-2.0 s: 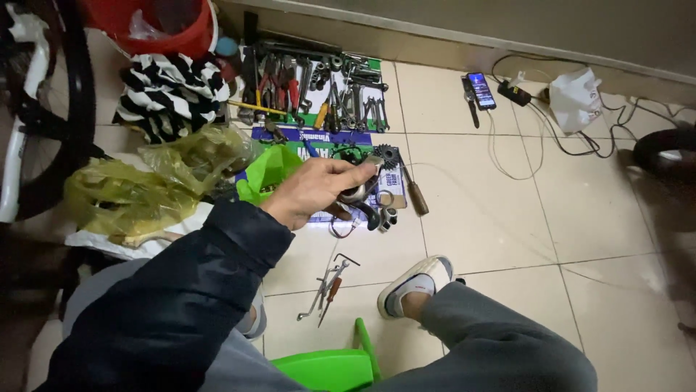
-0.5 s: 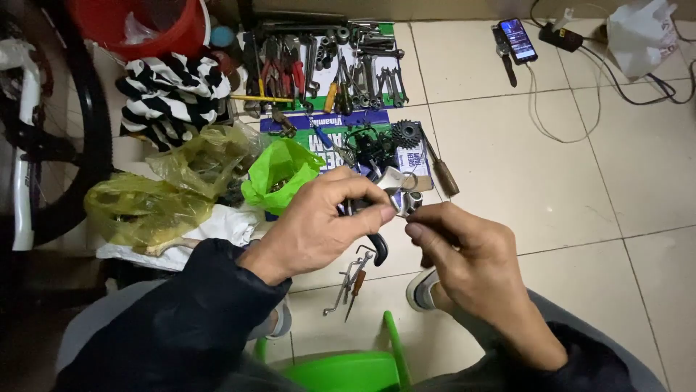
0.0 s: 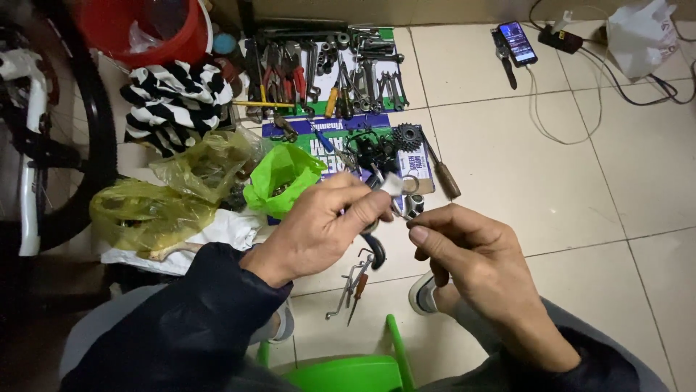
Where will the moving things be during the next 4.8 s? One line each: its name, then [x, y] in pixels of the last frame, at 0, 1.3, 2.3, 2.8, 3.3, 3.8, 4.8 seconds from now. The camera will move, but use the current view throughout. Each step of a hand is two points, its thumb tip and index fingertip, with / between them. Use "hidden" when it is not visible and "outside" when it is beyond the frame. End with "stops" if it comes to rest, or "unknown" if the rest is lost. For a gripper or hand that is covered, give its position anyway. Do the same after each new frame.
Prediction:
silver and black bicycle gear shifter: [376, 207] [376, 216] [375, 206] [383, 219] [375, 203] stops
thin metal shift cable: [407, 219] [404, 222] [429, 205] [417, 210] [408, 220] [418, 219] [424, 218]
left hand: [382, 201]/[388, 220] [384, 211]/[387, 230] [366, 234]/[383, 179] [364, 245]/[391, 193] [364, 224]/[377, 183] [358, 217]/[376, 187] [351, 215]/[367, 190]
right hand: [420, 239]/[410, 233] [415, 241]/[408, 227] [437, 223]/[429, 206] [422, 223]/[416, 209] [418, 234]/[413, 218] [429, 230]/[424, 214] [431, 229]/[434, 219]

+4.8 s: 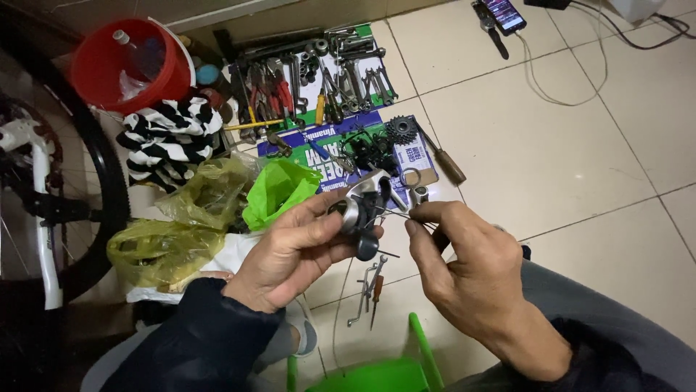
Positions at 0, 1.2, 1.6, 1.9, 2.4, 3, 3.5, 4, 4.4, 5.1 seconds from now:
silver and black bicycle gear shifter: [364, 207] [363, 207] [362, 207] [371, 211] [377, 215] [371, 217] [370, 211] stops
thin metal shift cable: [407, 216] [397, 227] [395, 228] [391, 224] [401, 225] [391, 233] [397, 233] [400, 225] stops
left hand: [335, 223]/[353, 193] [338, 227]/[356, 188] [343, 237]/[352, 184] [350, 244]/[354, 188] [354, 242]/[363, 194] [341, 218]/[357, 205] [338, 215]/[354, 201] [345, 222]/[356, 198] [348, 232]/[361, 191] [349, 228]/[363, 195]
right hand: [416, 226]/[416, 215] [407, 235]/[409, 226] [405, 239]/[401, 231] [398, 241]/[394, 229] [401, 240]/[403, 238] [397, 249]/[388, 235] [405, 246]/[406, 228] [412, 238]/[400, 231] [414, 234]/[405, 229] [409, 241]/[408, 233]

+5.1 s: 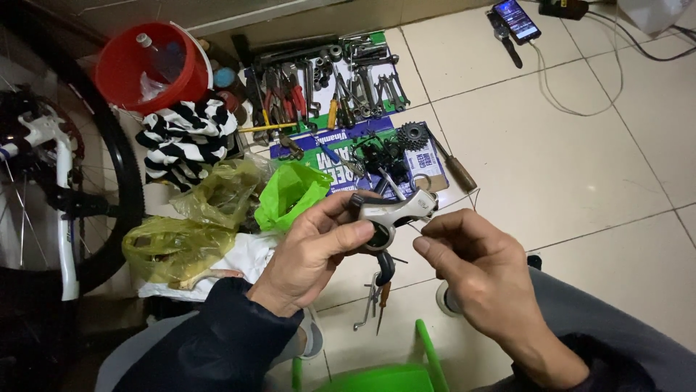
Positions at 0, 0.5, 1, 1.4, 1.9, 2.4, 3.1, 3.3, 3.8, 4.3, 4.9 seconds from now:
silver and black bicycle gear shifter: [390, 217] [390, 216] [393, 217] [388, 217] [390, 217] [389, 215] [351, 195] [350, 194] [366, 202] [367, 195] [379, 187]
thin metal shift cable: [419, 231] [420, 228] [416, 235] [412, 231] [417, 230] [411, 233] [425, 234] [424, 234] [422, 233] [434, 210] [428, 229]
left hand: [365, 232]/[379, 200] [366, 229]/[379, 202] [368, 233]/[382, 190] [363, 216]/[376, 202] [365, 225]/[375, 201] [365, 221]/[378, 193] [318, 172]/[345, 172] [325, 180]/[348, 163] [346, 190]/[362, 167] [342, 183]/[360, 162] [341, 209]/[366, 158]
right hand: [424, 247]/[423, 240] [432, 239]/[425, 230] [426, 252]/[420, 248] [425, 244]/[418, 230] [427, 248]/[417, 241] [424, 251]/[414, 243] [433, 254]/[428, 247] [435, 256]/[429, 244] [435, 245]/[428, 233] [446, 226]/[437, 214] [436, 235]/[430, 227]

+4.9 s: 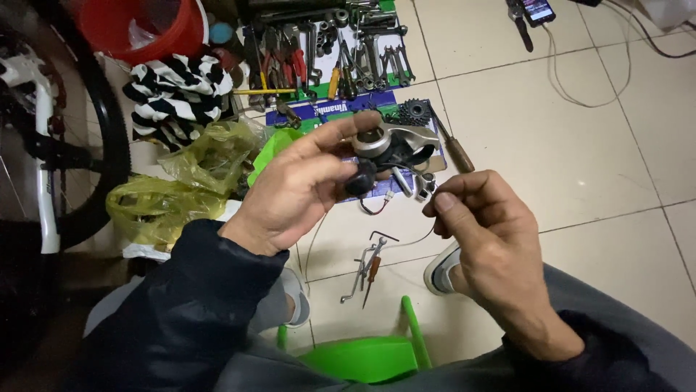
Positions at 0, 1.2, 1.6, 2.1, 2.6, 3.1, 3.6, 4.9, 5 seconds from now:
silver and black bicycle gear shifter: [388, 150] [393, 156] [385, 152] [375, 145] [378, 145] [386, 152] [392, 157] [400, 167] [400, 167]
thin metal shift cable: [434, 197] [400, 211] [435, 195] [453, 185] [449, 180] [429, 188] [421, 188] [413, 205] [413, 205]
left hand: [347, 170]/[377, 119] [397, 198]/[383, 130] [379, 193]/[369, 125] [368, 185]/[362, 117] [377, 191]/[362, 117] [392, 202]/[375, 126] [398, 208]/[383, 132] [406, 223]/[395, 145] [407, 223]/[395, 146]
right hand: [442, 204]/[437, 196] [410, 228]/[405, 215] [439, 217]/[440, 199] [456, 198]/[455, 183] [459, 194]/[456, 197] [439, 195]/[453, 210] [429, 191]/[443, 209] [425, 199]/[424, 204] [425, 197]/[423, 198]

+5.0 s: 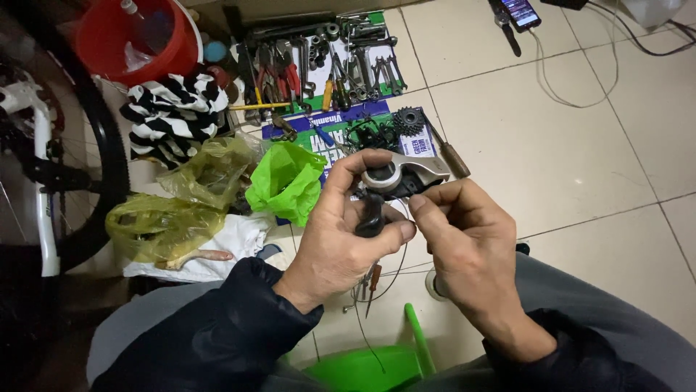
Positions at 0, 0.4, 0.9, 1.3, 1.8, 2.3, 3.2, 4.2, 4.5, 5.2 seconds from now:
silver and black bicycle gear shifter: [394, 180] [393, 179] [393, 180] [392, 182] [379, 180] [380, 182] [385, 184] [386, 184] [390, 183] [393, 183]
left hand: [403, 234]/[388, 159] [404, 237]/[388, 161] [403, 237]/[387, 164] [393, 220]/[380, 159] [384, 211]/[361, 152] [381, 212]/[347, 142] [388, 212]/[372, 167] [387, 211]/[371, 166] [385, 206]/[384, 165] [379, 196]/[386, 161]
right hand: [420, 207]/[418, 208] [424, 204]/[418, 203] [415, 211]/[409, 207] [416, 213]/[413, 207] [409, 219]/[400, 206] [416, 224]/[410, 214] [410, 222]/[405, 208] [412, 217]/[404, 209] [413, 220]/[406, 212] [417, 217]/[413, 211]

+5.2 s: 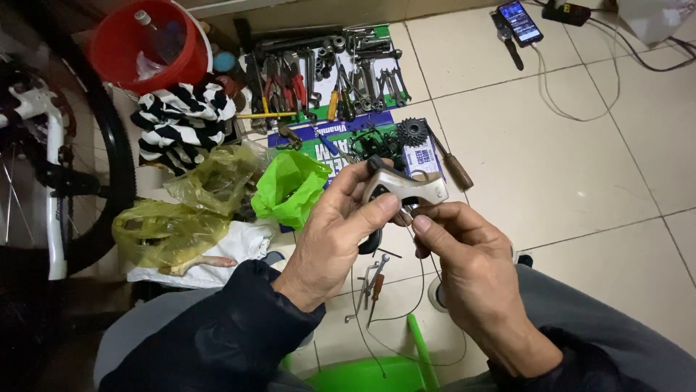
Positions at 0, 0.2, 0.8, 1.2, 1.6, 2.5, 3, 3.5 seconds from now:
silver and black bicycle gear shifter: [398, 192] [399, 192] [401, 193] [403, 193] [404, 193] [404, 194] [396, 194] [387, 201]
left hand: [385, 204]/[391, 170] [386, 205]/[393, 170] [389, 208]/[394, 169] [390, 210]/[395, 169] [393, 213]/[398, 165] [392, 211]/[399, 165] [380, 192]/[392, 180] [363, 180]/[379, 187]
right hand: [421, 225]/[417, 219] [421, 225]/[417, 219] [426, 225]/[424, 222] [423, 226]/[422, 223] [425, 226]/[425, 228] [428, 224]/[429, 231] [424, 237]/[418, 220] [413, 244]/[407, 220]

